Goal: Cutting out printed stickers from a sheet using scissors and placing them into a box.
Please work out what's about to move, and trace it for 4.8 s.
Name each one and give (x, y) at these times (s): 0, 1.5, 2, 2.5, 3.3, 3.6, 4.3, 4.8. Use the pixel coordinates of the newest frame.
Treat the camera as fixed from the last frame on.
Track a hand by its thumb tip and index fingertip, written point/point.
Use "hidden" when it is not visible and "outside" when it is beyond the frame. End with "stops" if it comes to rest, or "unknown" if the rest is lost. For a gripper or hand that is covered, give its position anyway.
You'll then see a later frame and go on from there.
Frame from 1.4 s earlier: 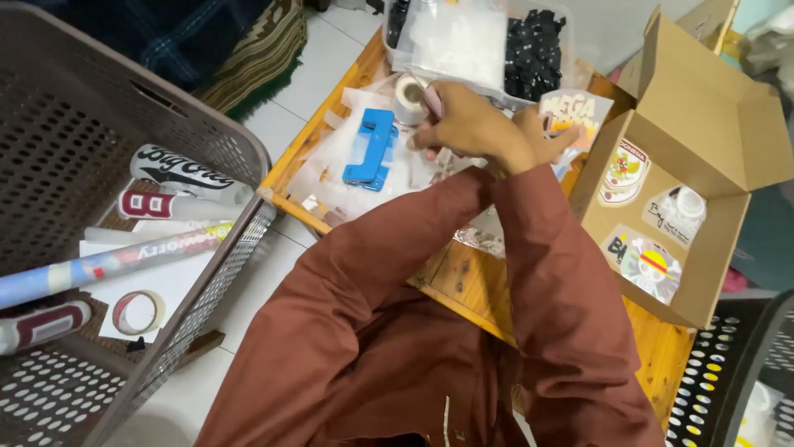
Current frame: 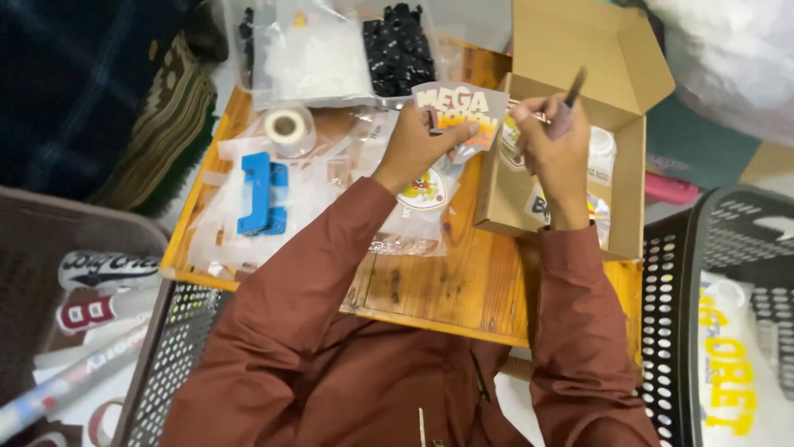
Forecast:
pink-handled snip scissors: (566, 107) (511, 139) (508, 140) (508, 140) (508, 143) (513, 142) stops
left hand: (470, 134)/(458, 126) (481, 130)/(471, 122) (481, 131)/(472, 124) (480, 133)/(471, 126) (479, 130)/(475, 140) (477, 126)/(476, 129) (481, 131)/(479, 135) (478, 123)/(479, 128)
right hand: (517, 108)/(548, 113) (517, 134)/(501, 151) (517, 134)/(501, 154) (517, 134)/(501, 153) (514, 138)/(498, 156) (521, 136)/(502, 154) stops

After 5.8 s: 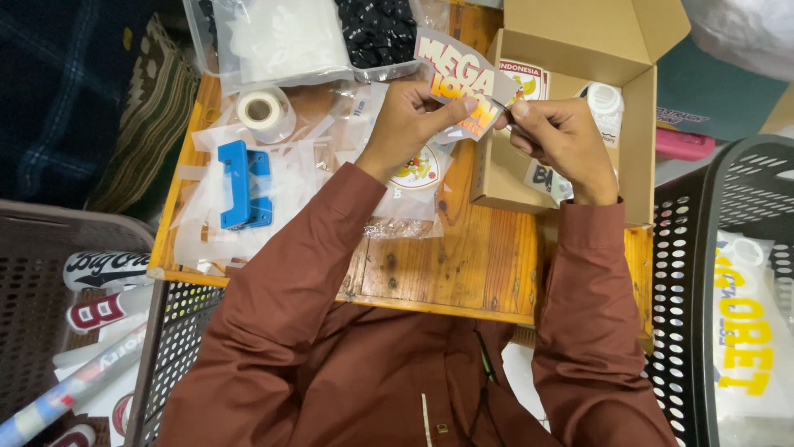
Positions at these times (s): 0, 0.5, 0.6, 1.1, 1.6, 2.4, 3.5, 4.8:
MEGA lettering sticker: (460, 78) (459, 79) (459, 78) (457, 76) (455, 88) (460, 102) (457, 103) (462, 109)
left hand: (476, 102)/(477, 111) (473, 103)/(476, 105) (473, 102)/(477, 105) (472, 99)/(474, 100) (475, 101)/(459, 123) (483, 113)/(474, 117) (484, 110)/(464, 142) (489, 117)/(466, 150)
right hand: (516, 106)/(494, 128) (514, 106)/(496, 128) (514, 106)/(495, 129) (519, 100)/(494, 123) (517, 98)/(531, 142) (516, 96)/(495, 112) (508, 89)/(507, 114) (509, 88)/(508, 112)

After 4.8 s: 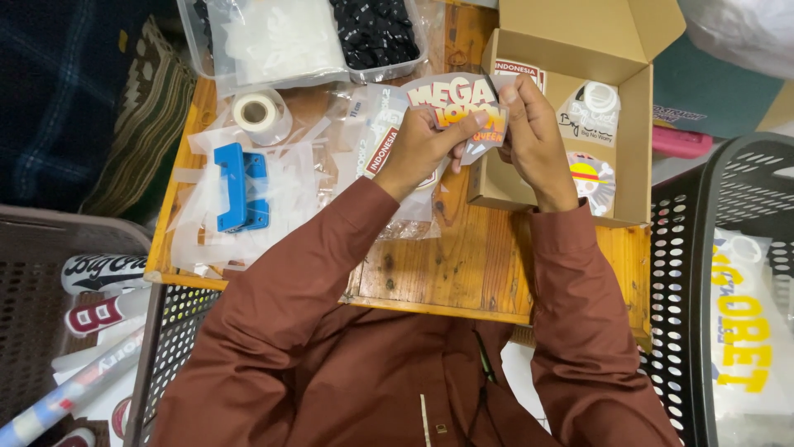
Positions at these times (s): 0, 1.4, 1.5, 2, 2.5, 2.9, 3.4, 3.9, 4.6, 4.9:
MEGA lettering sticker: (459, 109) (362, 41) (347, 34) (115, 112) (140, 183) (306, 165) (449, 92) (452, 63) (463, 74) (465, 77)
pink-handled snip scissors: (500, 104) (460, 136) (454, 140) (324, 199) (298, 198) (382, 157) (520, 89) (503, 98) (503, 103) (503, 105)
left hand: (486, 117)/(463, 150) (387, 38)/(388, 78) (378, 29)/(372, 81) (163, 108)/(176, 153) (176, 176)/(190, 183) (343, 178)/(343, 175) (468, 122)/(459, 127) (464, 74)/(454, 95) (471, 90)/(471, 94) (474, 92)/(474, 98)
right hand: (506, 88)/(505, 112) (471, 108)/(464, 120) (463, 110)/(455, 121) (313, 179)/(325, 190) (294, 187)/(275, 163) (399, 109)/(387, 112) (479, 95)/(489, 100) (516, 82)/(489, 95) (514, 85)/(493, 107) (513, 87)/(488, 103)

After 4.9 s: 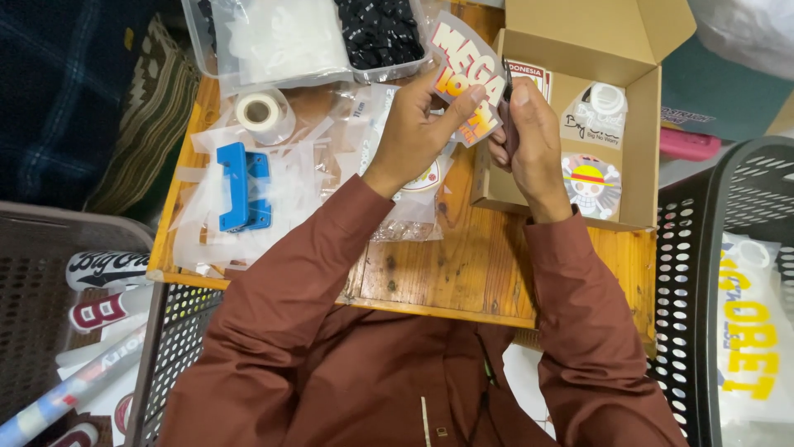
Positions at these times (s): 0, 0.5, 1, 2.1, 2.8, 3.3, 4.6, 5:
MEGA lettering sticker: (469, 77) (470, 79) (471, 81) (471, 83) (474, 85) (472, 85) (469, 92) (471, 93)
right hand: (518, 88)/(493, 104) (519, 89)/(493, 104) (519, 89)/(495, 106) (519, 91)/(500, 108) (527, 90)/(508, 112) (528, 88)/(502, 105) (510, 92)/(495, 115) (512, 93)/(495, 109)

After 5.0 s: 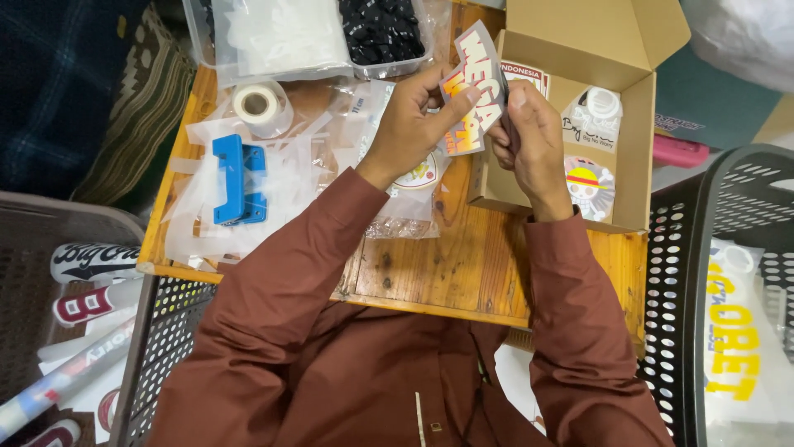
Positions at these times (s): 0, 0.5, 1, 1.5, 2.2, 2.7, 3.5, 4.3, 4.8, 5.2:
MEGA lettering sticker: (474, 91) (475, 91) (477, 94) (482, 102) (485, 109) (476, 114) (479, 127) (483, 130) stops
pink-handled snip scissors: (507, 117) (507, 116) (507, 113) (509, 107) (510, 103) (500, 101) stops
left hand: (476, 92)/(479, 94) (478, 93)/(471, 106) (480, 98)/(475, 107) (485, 108)/(482, 112) (489, 114)/(490, 113) (474, 87)/(458, 107) (481, 98)/(465, 115) (485, 105)/(466, 122) stops

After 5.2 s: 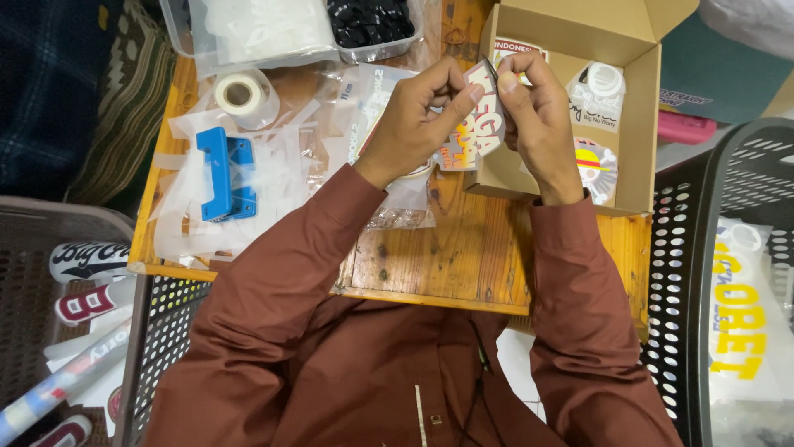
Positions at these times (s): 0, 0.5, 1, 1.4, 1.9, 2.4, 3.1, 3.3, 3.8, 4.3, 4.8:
MEGA lettering sticker: (475, 118) (462, 116) (440, 76) (428, 77) (429, 79) (413, 128) hidden hidden hidden (412, 137) (412, 137)
pink-handled snip scissors: (495, 83) (492, 85) (590, 62) (529, 39) (521, 43) (635, 35) (636, 60) (638, 62) (633, 64) (615, 67) (621, 69)
left hand: (480, 90)/(456, 109) (467, 87)/(448, 105) (429, 40)/(415, 71) (417, 39)/(402, 69) (421, 42)/(402, 73) (430, 114)/(412, 103) (518, 112)/(498, 94) (515, 98)/(496, 100) (511, 96)/(507, 110) (445, 72)/(442, 55) (181, 171)/(177, 159)
right hand: (503, 76)/(501, 85) (499, 81)/(498, 88) (539, 76)/(576, 63) (513, 80)/(524, 51) (511, 79)/(523, 63) (592, 41)/(615, 50) (611, 63)/(627, 78) (613, 64)/(630, 77) (610, 67)/(627, 79) (594, 73)/(614, 80) (591, 75)/(609, 82)

